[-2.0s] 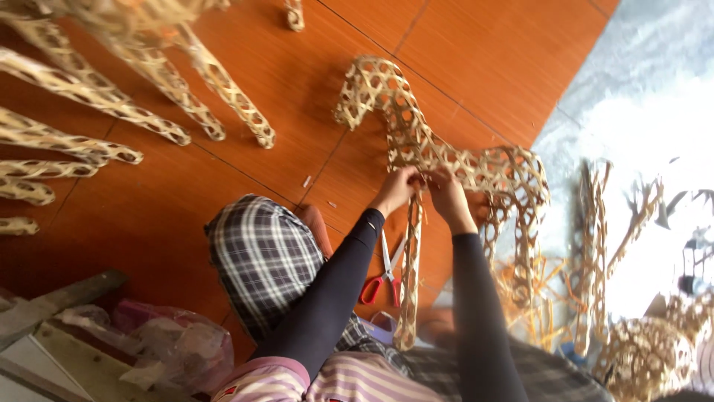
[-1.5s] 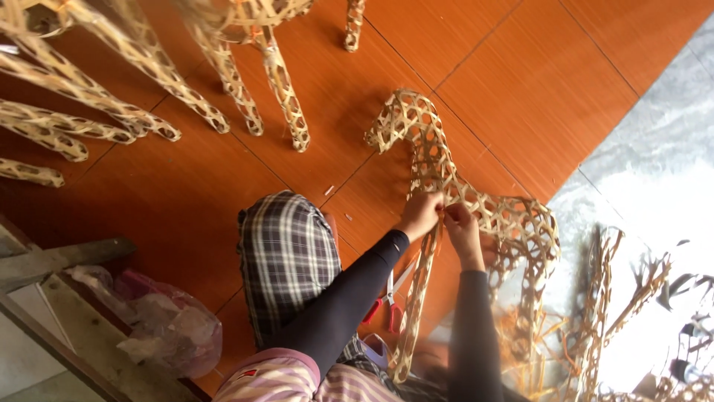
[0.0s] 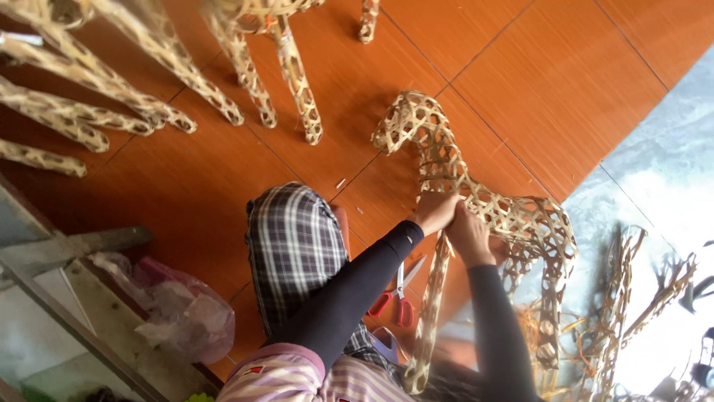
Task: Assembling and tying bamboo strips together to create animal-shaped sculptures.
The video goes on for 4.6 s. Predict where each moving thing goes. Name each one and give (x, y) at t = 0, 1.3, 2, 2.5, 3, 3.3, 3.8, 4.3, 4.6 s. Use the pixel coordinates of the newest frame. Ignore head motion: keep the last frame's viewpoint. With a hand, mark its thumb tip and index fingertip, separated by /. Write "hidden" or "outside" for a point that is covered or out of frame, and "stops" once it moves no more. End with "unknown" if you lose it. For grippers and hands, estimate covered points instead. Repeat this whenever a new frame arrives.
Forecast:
woven bamboo horse frame: (474, 201) (474, 199) (461, 192) (465, 191) (473, 187) (460, 185) (460, 194) (465, 195) (468, 202)
red-handled scissors: (399, 294) (399, 294) (399, 294) (399, 294) (399, 294) (399, 294) (387, 278) (432, 269) (438, 272)
orange tying strip: hidden hidden hidden (465, 182) (493, 219) (465, 213) (458, 228) (453, 231) (460, 223)
left hand: (453, 197)/(448, 210) (437, 194)/(439, 194) (433, 206)/(430, 204) (431, 205)/(422, 205) (437, 205)/(428, 205) (445, 209)/(432, 213) (440, 204)/(437, 199) (441, 204)/(437, 201) (448, 202)/(441, 201)
right hand: (451, 214)/(455, 213) (444, 208)/(449, 203) (434, 200)/(430, 199) (455, 201)/(465, 179) (555, 260)/(573, 250) (408, 286)/(413, 289) (389, 289)/(392, 291) (420, 273)/(428, 282) (426, 275)/(424, 284)

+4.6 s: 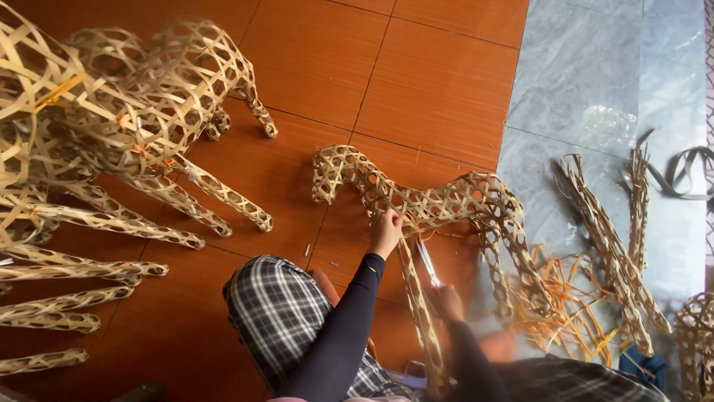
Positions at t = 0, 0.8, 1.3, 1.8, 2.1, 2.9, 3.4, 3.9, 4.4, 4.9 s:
woven bamboo horse frame: (417, 207) (423, 206) (425, 207) (422, 198) (422, 198) (422, 198) (407, 201) (409, 201) (423, 192) (431, 146)
red-handled scissors: (434, 279) (472, 291) (454, 279) (424, 266) (431, 264) (424, 305) stops
orange tying strip: (422, 228) (419, 213) (405, 208) (444, 170) (482, 199) (487, 225) (564, 225) (532, 257) (506, 261) (480, 267)
left hand: (402, 216)/(395, 218) (398, 201)/(400, 204) (400, 188)/(405, 188) (442, 207)/(446, 216) (462, 215)/(464, 226) (461, 249)/(470, 252) (388, 199)/(379, 191) (378, 198)/(357, 199) (379, 187)/(382, 192) (374, 152)/(379, 151)
right hand: (430, 287)/(434, 297) (475, 300)/(489, 283) (442, 298)/(460, 286) (408, 251)/(418, 245) (420, 250)/(421, 248) (492, 232)/(470, 233) (564, 249)/(545, 252) (540, 273)/(530, 272) (525, 276)/(521, 270) (499, 275)/(497, 270)

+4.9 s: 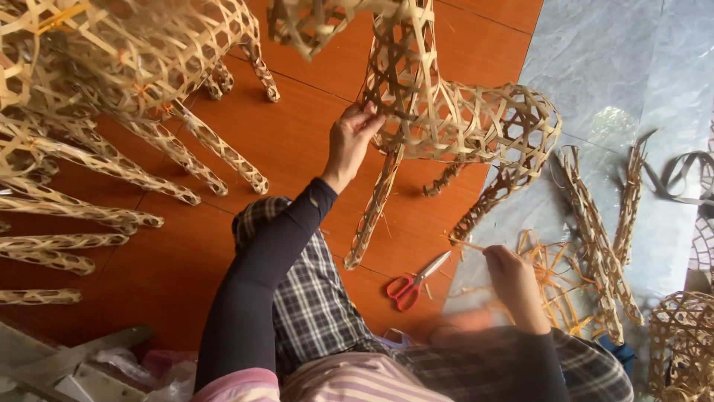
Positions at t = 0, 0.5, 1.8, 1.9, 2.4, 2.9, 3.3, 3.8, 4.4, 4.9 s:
woven bamboo horse frame: (435, 115) (420, 117) (426, 129) (424, 125) (422, 130) (414, 130) (421, 132) (420, 126) (426, 132) (426, 132)
orange tying strip: (471, 246) (394, 221) (405, 165) (409, 167) (396, 155) (400, 168) (377, 192) (403, 198) (398, 176) (419, 151)
left hand: (378, 118)/(383, 119) (374, 142)/(374, 154) (386, 145)/(396, 130) (387, 143)/(397, 131) (387, 144)/(396, 142) (381, 135)/(390, 143) (387, 139)/(393, 148) (381, 139)/(391, 138) (387, 139)/(396, 145) (395, 145)/(403, 147)
right hand: (489, 254)/(487, 250) (418, 226)/(415, 222) (394, 178)/(398, 183) (408, 175)/(409, 166) (391, 172)/(391, 153) (407, 184)/(406, 172) (359, 209)/(373, 201) (393, 216)/(397, 208) (419, 195)/(416, 190) (439, 165)/(441, 164)

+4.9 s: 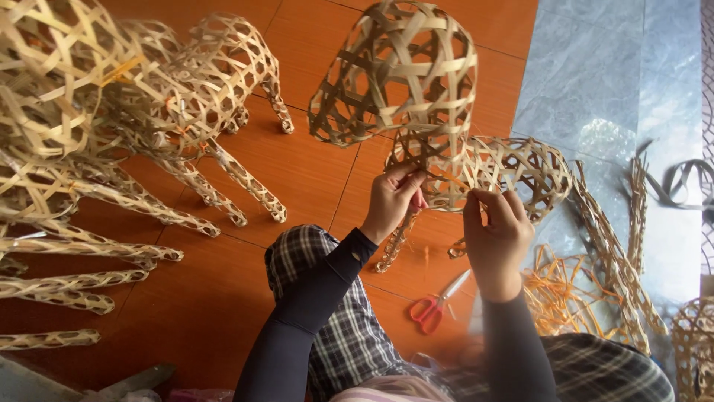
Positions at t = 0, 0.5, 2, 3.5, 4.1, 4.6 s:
woven bamboo horse frame: (460, 165) (462, 169) (463, 151) (449, 144) stops
orange tying strip: (448, 181) (428, 177) (439, 176) (414, 168) (414, 189) (417, 243)
left hand: (422, 176)/(429, 176) (428, 179)/(435, 172) (432, 188)/(430, 193) (425, 188)/(420, 184) (409, 189)/(402, 188) (406, 197)/(404, 202)
right hand: (472, 195)/(474, 194) (436, 176)/(442, 182) (445, 179)/(444, 176) (430, 187)/(424, 168) (437, 187)/(441, 182) (437, 182)/(444, 178)

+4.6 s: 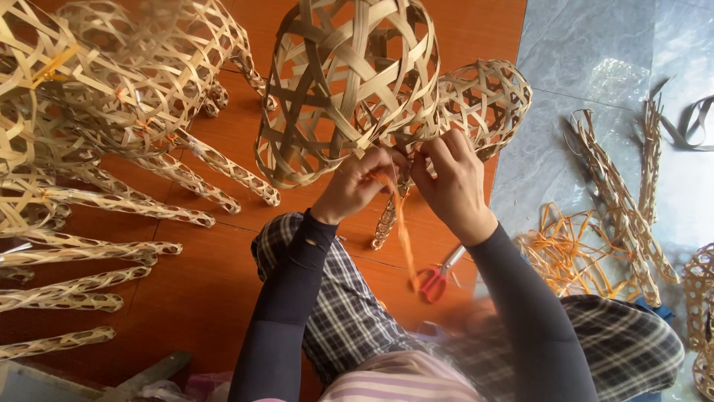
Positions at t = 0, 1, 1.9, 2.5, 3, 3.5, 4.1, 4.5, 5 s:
woven bamboo horse frame: (426, 112) (402, 108) (423, 126) (420, 127) (429, 129) (431, 132) (404, 115) stops
red-handled scissors: (441, 271) (441, 271) (441, 271) (441, 271) (441, 271) (441, 271) (441, 271) (445, 266) (445, 230)
orange tying strip: (402, 223) (375, 195) (443, 165) (475, 159) (444, 136) (401, 162) (368, 175) (375, 185) (364, 176)
left hand: (389, 175)/(387, 181) (387, 153)/(380, 155) (389, 162)/(388, 155) (382, 150)/(366, 128) (389, 156)/(382, 152) (385, 152)/(384, 156) (366, 138)/(361, 135) (359, 132)/(359, 130) (355, 130)/(353, 132)
right hand: (418, 158)/(424, 153) (386, 162)/(394, 149) (399, 165)/(397, 149) (392, 161)/(388, 145) (395, 155)/(389, 150) (404, 162)/(408, 162) (394, 236)/(396, 226) (428, 274)/(434, 276) (431, 233)/(434, 229)

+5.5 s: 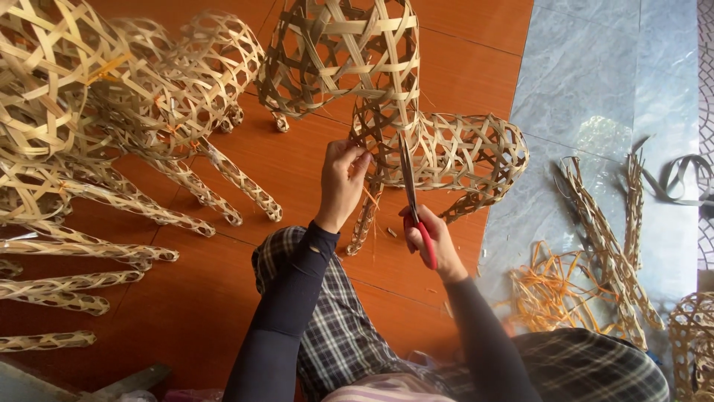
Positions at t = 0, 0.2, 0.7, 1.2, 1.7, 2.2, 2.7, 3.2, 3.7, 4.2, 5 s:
red-handled scissors: (415, 217) (413, 215) (418, 177) (336, 166) (314, 171) (324, 188) (410, 210) (384, 177) (423, 274) (422, 278) (421, 286)
orange tying strip: (370, 199) (372, 201) (372, 204) (369, 232) (371, 237) (371, 241) (364, 210) (366, 205) (373, 233) (372, 213) (380, 202)
left hand: (370, 155)/(366, 155) (371, 154)/(367, 155) (372, 155)/(368, 154) (371, 160)/(369, 149) (366, 155)/(363, 145) (368, 157)/(367, 152) (362, 155)/(366, 161) (365, 157)/(368, 163) (374, 165)/(371, 175) (383, 176)/(375, 174) (378, 157)/(381, 163)
right hand: (407, 229)/(400, 218) (404, 227)/(400, 217) (405, 190)/(406, 184) (385, 181)/(347, 184) (371, 186)/(339, 186) (353, 196)/(340, 199) (420, 229)/(408, 224) (390, 185)/(383, 195) (418, 282)/(426, 279) (361, 259)/(377, 226) (378, 251)/(386, 245)

